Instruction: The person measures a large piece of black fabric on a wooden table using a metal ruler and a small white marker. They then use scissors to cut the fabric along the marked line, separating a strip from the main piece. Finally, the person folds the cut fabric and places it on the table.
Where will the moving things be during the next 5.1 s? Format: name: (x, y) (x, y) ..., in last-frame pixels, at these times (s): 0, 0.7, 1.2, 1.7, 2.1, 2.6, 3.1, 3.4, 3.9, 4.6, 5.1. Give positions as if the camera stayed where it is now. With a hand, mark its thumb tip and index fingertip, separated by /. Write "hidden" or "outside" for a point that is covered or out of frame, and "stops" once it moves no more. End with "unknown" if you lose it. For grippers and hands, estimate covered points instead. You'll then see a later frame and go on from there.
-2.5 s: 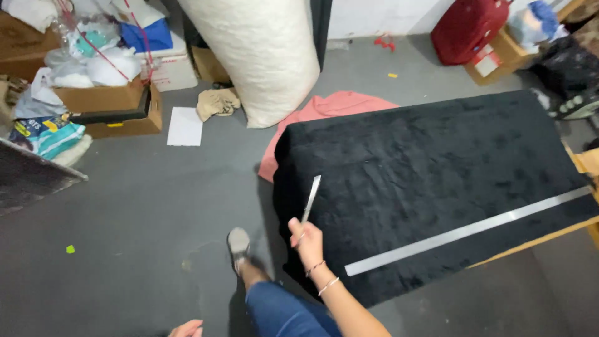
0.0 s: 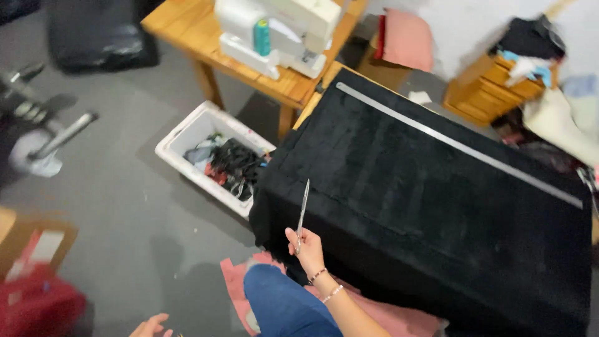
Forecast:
metal scissors: (302, 215) (295, 160) (269, 184) (270, 176) (274, 177) (273, 183) (280, 175) (280, 175) (274, 182) stops
large black plush fabric: (426, 201) (426, 201) (426, 201) (409, 195) (415, 199) (418, 195) (416, 193) (418, 195) (415, 191) (415, 184) (416, 179)
left hand: (171, 330)/(168, 313) (218, 175)/(226, 173) (270, 145)/(277, 140) (287, 152)/(286, 149) (281, 158)/(281, 161) (286, 160)/(281, 160) (284, 163)/(278, 160) (284, 165)/(279, 161) (281, 165)/(277, 160) (290, 152)/(287, 150) (287, 153)/(281, 147)
right hand: (286, 230)/(297, 247) (278, 164)/(282, 180) (250, 181)/(244, 192) (254, 174)/(254, 193) (263, 176)/(258, 194) (262, 180)/(256, 199) (273, 170)/(266, 193) (274, 169)/(266, 192) (265, 178)/(259, 198) (256, 186)/(262, 201) (259, 180)/(261, 195)

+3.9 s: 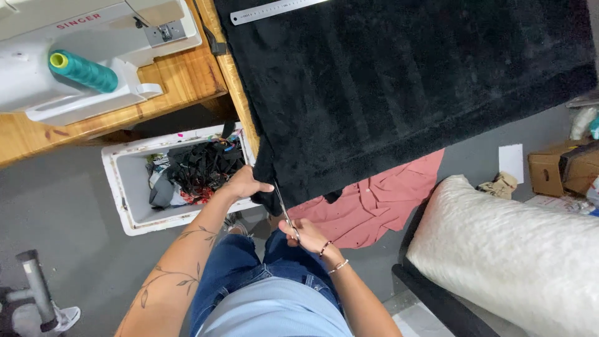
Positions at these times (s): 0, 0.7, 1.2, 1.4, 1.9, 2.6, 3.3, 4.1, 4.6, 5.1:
metal scissors: (285, 213) (285, 211) (281, 205) (280, 200) (281, 198) (275, 181) (267, 152) (261, 139) (260, 134) (320, 167)
large black plush fabric: (398, 73) (400, 74) (399, 71) (398, 70) (397, 70) (397, 68) (398, 64) (393, 62) (396, 62) (396, 73)
left hand: (272, 190)/(259, 181) (279, 188)/(263, 171) (276, 190)/(252, 171) (283, 191)/(265, 168) (266, 166)/(259, 164) (263, 165)/(259, 159) (259, 172)/(258, 168) (264, 178)/(260, 171) (251, 182)/(247, 175) (232, 160)/(223, 151)
right hand: (277, 222)/(289, 238) (274, 230)/(292, 236) (270, 223)/(284, 230) (268, 216)/(285, 225) (268, 212)/(289, 221) (264, 195)/(283, 207) (258, 160)/(267, 180) (249, 143)/(263, 162) (246, 138)/(262, 154) (305, 178)/(300, 193)

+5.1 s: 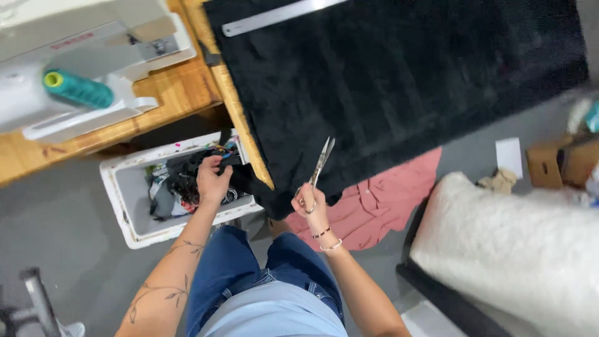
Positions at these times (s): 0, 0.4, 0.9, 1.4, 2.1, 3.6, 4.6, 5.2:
metal scissors: (317, 171) (270, 218) (255, 204) (257, 204) (268, 202) (288, 193) (302, 186) (303, 188)
large black plush fabric: (388, 75) (388, 75) (315, 106) (325, 108) (323, 101) (327, 98) (339, 92) (359, 92)
left hand: (229, 168)/(220, 159) (275, 173)/(265, 170) (279, 189)/(270, 188) (279, 197)/(270, 196) (277, 196)/(269, 191) stops
right hand: (303, 183)/(298, 198) (250, 230)/(239, 233) (241, 203)/(224, 211) (242, 198)/(227, 212) (255, 194)/(241, 208) (277, 186)/(262, 198) (287, 180)/(276, 193) (289, 182)/(275, 196)

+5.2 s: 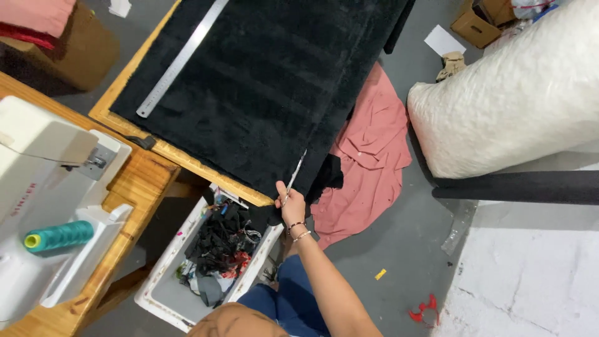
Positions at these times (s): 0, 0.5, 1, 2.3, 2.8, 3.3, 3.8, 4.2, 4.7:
metal scissors: (293, 178) (294, 175) (293, 177) (297, 167) (302, 158) (305, 151) (308, 145) (311, 139) (316, 129)
right hand: (278, 182)/(278, 201) (278, 181)/(278, 199) (278, 183)/(278, 201) (282, 170)/(279, 194) (286, 161)/(282, 183) (291, 151)/(287, 174) (293, 146)/(290, 170) (294, 139)/(295, 164) (301, 128)/(299, 153)

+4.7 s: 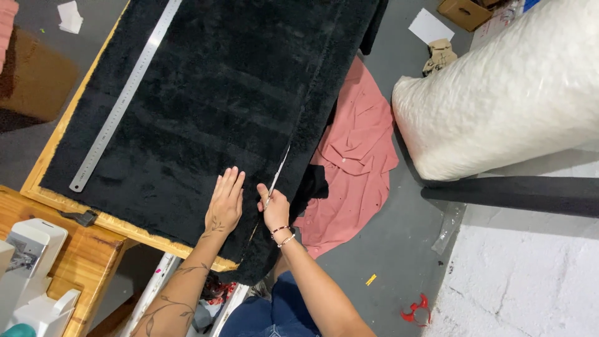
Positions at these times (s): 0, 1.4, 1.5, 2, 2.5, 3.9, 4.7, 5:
metal scissors: (276, 178) (285, 156) (286, 152) (288, 148) (289, 145) (300, 120) (307, 102) (310, 94)
left hand: (242, 189)/(244, 173) (241, 189)/(244, 173) (240, 189)/(244, 173) (268, 222)/(249, 174) stops
right hand: (258, 181)/(260, 206) (268, 159)/(270, 183) (270, 155)/(271, 178) (272, 152)/(273, 173) (273, 148)/(275, 169) (285, 121)/(287, 142) (291, 105)/(292, 128) (296, 93)/(295, 117)

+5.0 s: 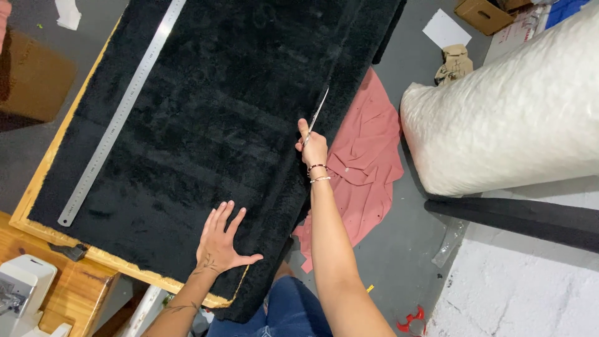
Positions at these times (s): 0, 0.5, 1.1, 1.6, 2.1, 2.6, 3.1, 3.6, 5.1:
metal scissors: (314, 120) (318, 106) (324, 93) (327, 78) (334, 70) (335, 70) (337, 61) (343, 46) (356, 29)
left hand: (263, 256)/(246, 210) (262, 256)/(244, 210) (261, 256)/(244, 209) (261, 257)/(243, 208) (261, 257)/(244, 208) (262, 257)/(244, 208) (260, 257)/(243, 209) (260, 258)/(242, 209) (329, 231)/(324, 211)
right hand: (298, 119)/(297, 142) (306, 103)/(305, 131) (311, 90)/(311, 118) (316, 74)/(314, 104) (322, 66)/(318, 95) (323, 66)/(319, 93) (326, 57)/(321, 86) (331, 42)/(328, 73) (343, 26)/(338, 57)

